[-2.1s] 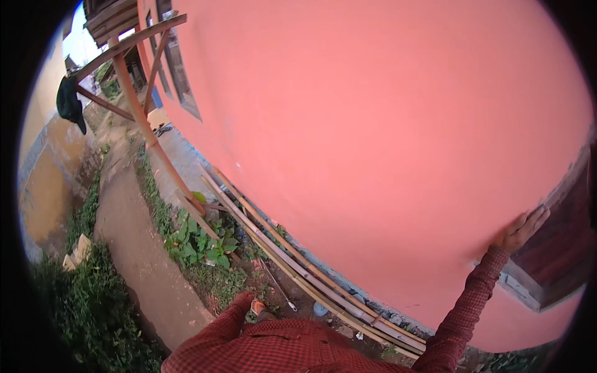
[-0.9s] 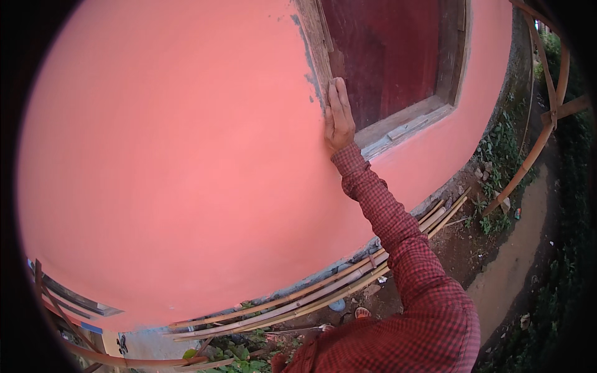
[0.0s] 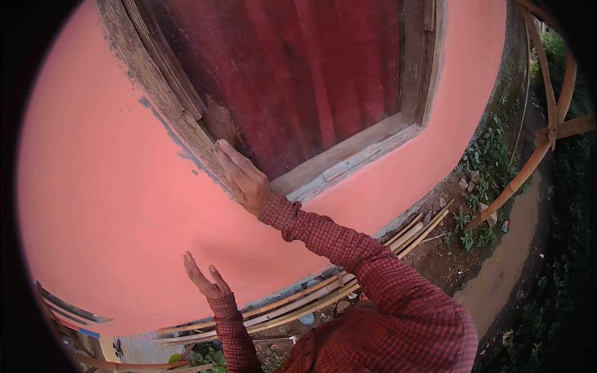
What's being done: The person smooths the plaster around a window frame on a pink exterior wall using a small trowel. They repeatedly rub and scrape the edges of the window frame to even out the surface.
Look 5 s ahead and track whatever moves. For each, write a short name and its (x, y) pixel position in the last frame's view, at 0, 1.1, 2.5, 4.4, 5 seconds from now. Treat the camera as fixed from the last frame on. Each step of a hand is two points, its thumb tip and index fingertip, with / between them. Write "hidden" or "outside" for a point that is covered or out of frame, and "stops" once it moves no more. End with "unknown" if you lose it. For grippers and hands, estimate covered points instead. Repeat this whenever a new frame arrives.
small folded piece of sandpaper: (217, 145) (239, 161) hidden (395, 145) (396, 142)
left hand: (210, 267)/(189, 256) (185, 160)/(153, 140) unknown
right hand: (230, 170)/(221, 148) (246, 177)/(239, 159) (271, 204)/(265, 188) (414, 155)/(398, 144) (414, 148)/(402, 139)

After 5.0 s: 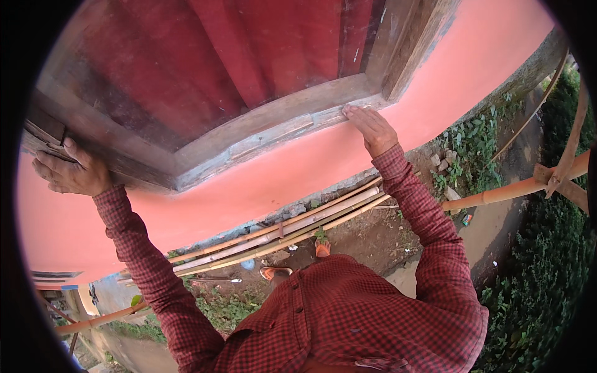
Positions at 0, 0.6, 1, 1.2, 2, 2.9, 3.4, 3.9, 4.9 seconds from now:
small folded piece of sandpaper: (344, 110) (236, 153) (200, 169) (192, 172) hidden hidden hidden hidden (163, 121)
left hand: (71, 132)/(37, 146) (75, 125)/(41, 143) (73, 128)/(41, 145) (83, 115)/(48, 129) unknown
right hand: (368, 124)/(354, 109) (264, 160)/(242, 153) (223, 173)/(202, 170) (217, 170)/(195, 169) (215, 164)/(201, 163) (212, 174)/(197, 171) (214, 162)/(201, 158) (215, 160)/(205, 156) (180, 129)/(166, 119)

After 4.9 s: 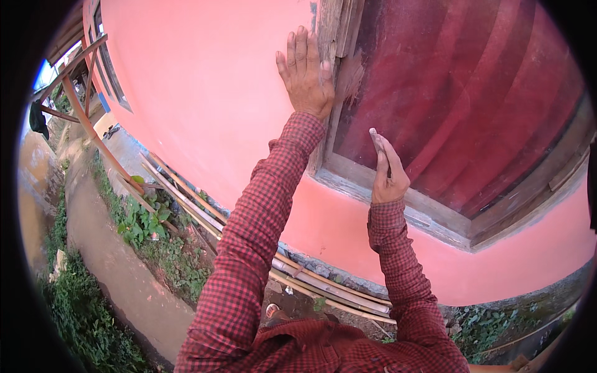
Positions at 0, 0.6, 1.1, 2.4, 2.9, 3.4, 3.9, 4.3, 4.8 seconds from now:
small folded piece of sandpaper: (374, 135) (327, 84) (336, 74) (336, 116) (339, 119) (329, 114) (329, 137) (323, 112) (317, 120)
left hand: (327, 62)/(309, 31) (315, 69)/(301, 36) unknown
right hand: (378, 152)/(377, 138) (327, 108)/(328, 94) (335, 100)/(337, 86) (336, 127)/(337, 115) (336, 135)/(337, 124) (331, 136)/(331, 124) (327, 153)/(330, 140) (324, 139)/(327, 126) (318, 142)/(323, 122)

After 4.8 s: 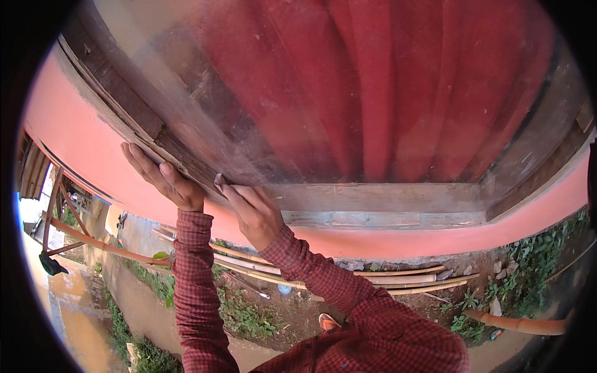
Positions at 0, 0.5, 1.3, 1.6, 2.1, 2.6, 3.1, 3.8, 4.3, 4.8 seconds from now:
small folded piece of sandpaper: (219, 181) (226, 183) (326, 206) (317, 211) (308, 209) (279, 208) hidden hidden hidden hidden
left hand: (162, 164)/(131, 142) (168, 161)/(135, 136) (210, 155)/(170, 147) (209, 153)/(170, 148) unknown
right hand: (236, 200)/(224, 181) (248, 200)/(234, 186) (351, 213)/(331, 206) (340, 217)/(322, 211) (319, 213)/(305, 208) (304, 214)/(292, 211) (300, 210)/(276, 207) (309, 205)/(291, 205) (310, 201)/(294, 199) (312, 202)/(293, 200)

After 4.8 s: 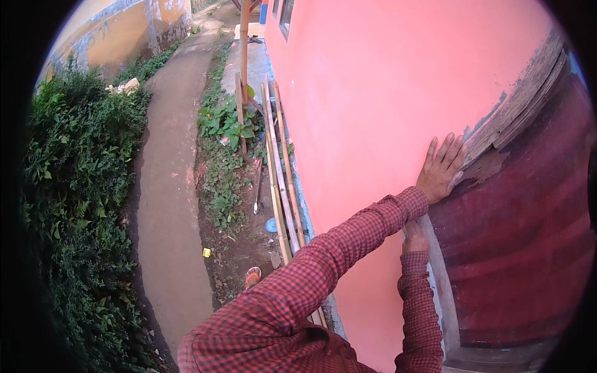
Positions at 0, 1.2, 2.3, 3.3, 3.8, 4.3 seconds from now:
small folded piece of sandpaper: hidden hidden (384, 261) (405, 222) (409, 232) (414, 254)
right hand: (411, 241)/(408, 225) (410, 238)/(409, 223) (389, 262)/(399, 250) (370, 328)/(379, 319) (363, 329)/(370, 319) (356, 335)/(361, 327)

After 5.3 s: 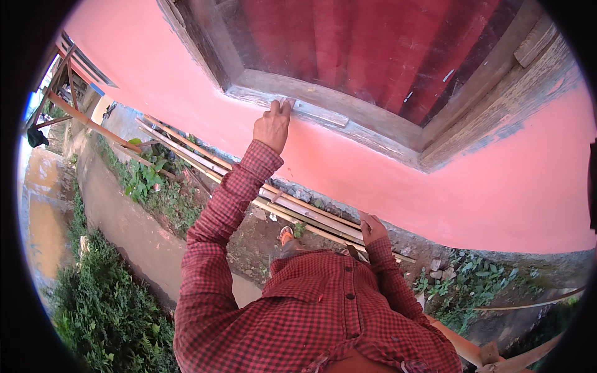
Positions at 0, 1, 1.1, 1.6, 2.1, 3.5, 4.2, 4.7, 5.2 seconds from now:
small folded piece of sandpaper: (289, 103) (297, 111) (325, 121) (289, 106) (305, 111) (363, 130) (355, 134) (353, 127) (325, 126)
left hand: (277, 115)/(285, 102) (288, 128)/(294, 110) (310, 135)/(316, 117) (283, 119)/(292, 102) (293, 121)/(301, 105) (307, 219)/(300, 204) (279, 250)/(276, 243) (294, 232)/(293, 225) (292, 245)/(292, 240)
right hand: (363, 222)/(360, 212) (385, 234)/(382, 225) (388, 237)/(385, 227) (385, 240)/(383, 229) (382, 241)/(380, 232) (374, 145)/(366, 129) (366, 146)/(356, 131) (368, 148)/(360, 133) (335, 136)/(323, 122)

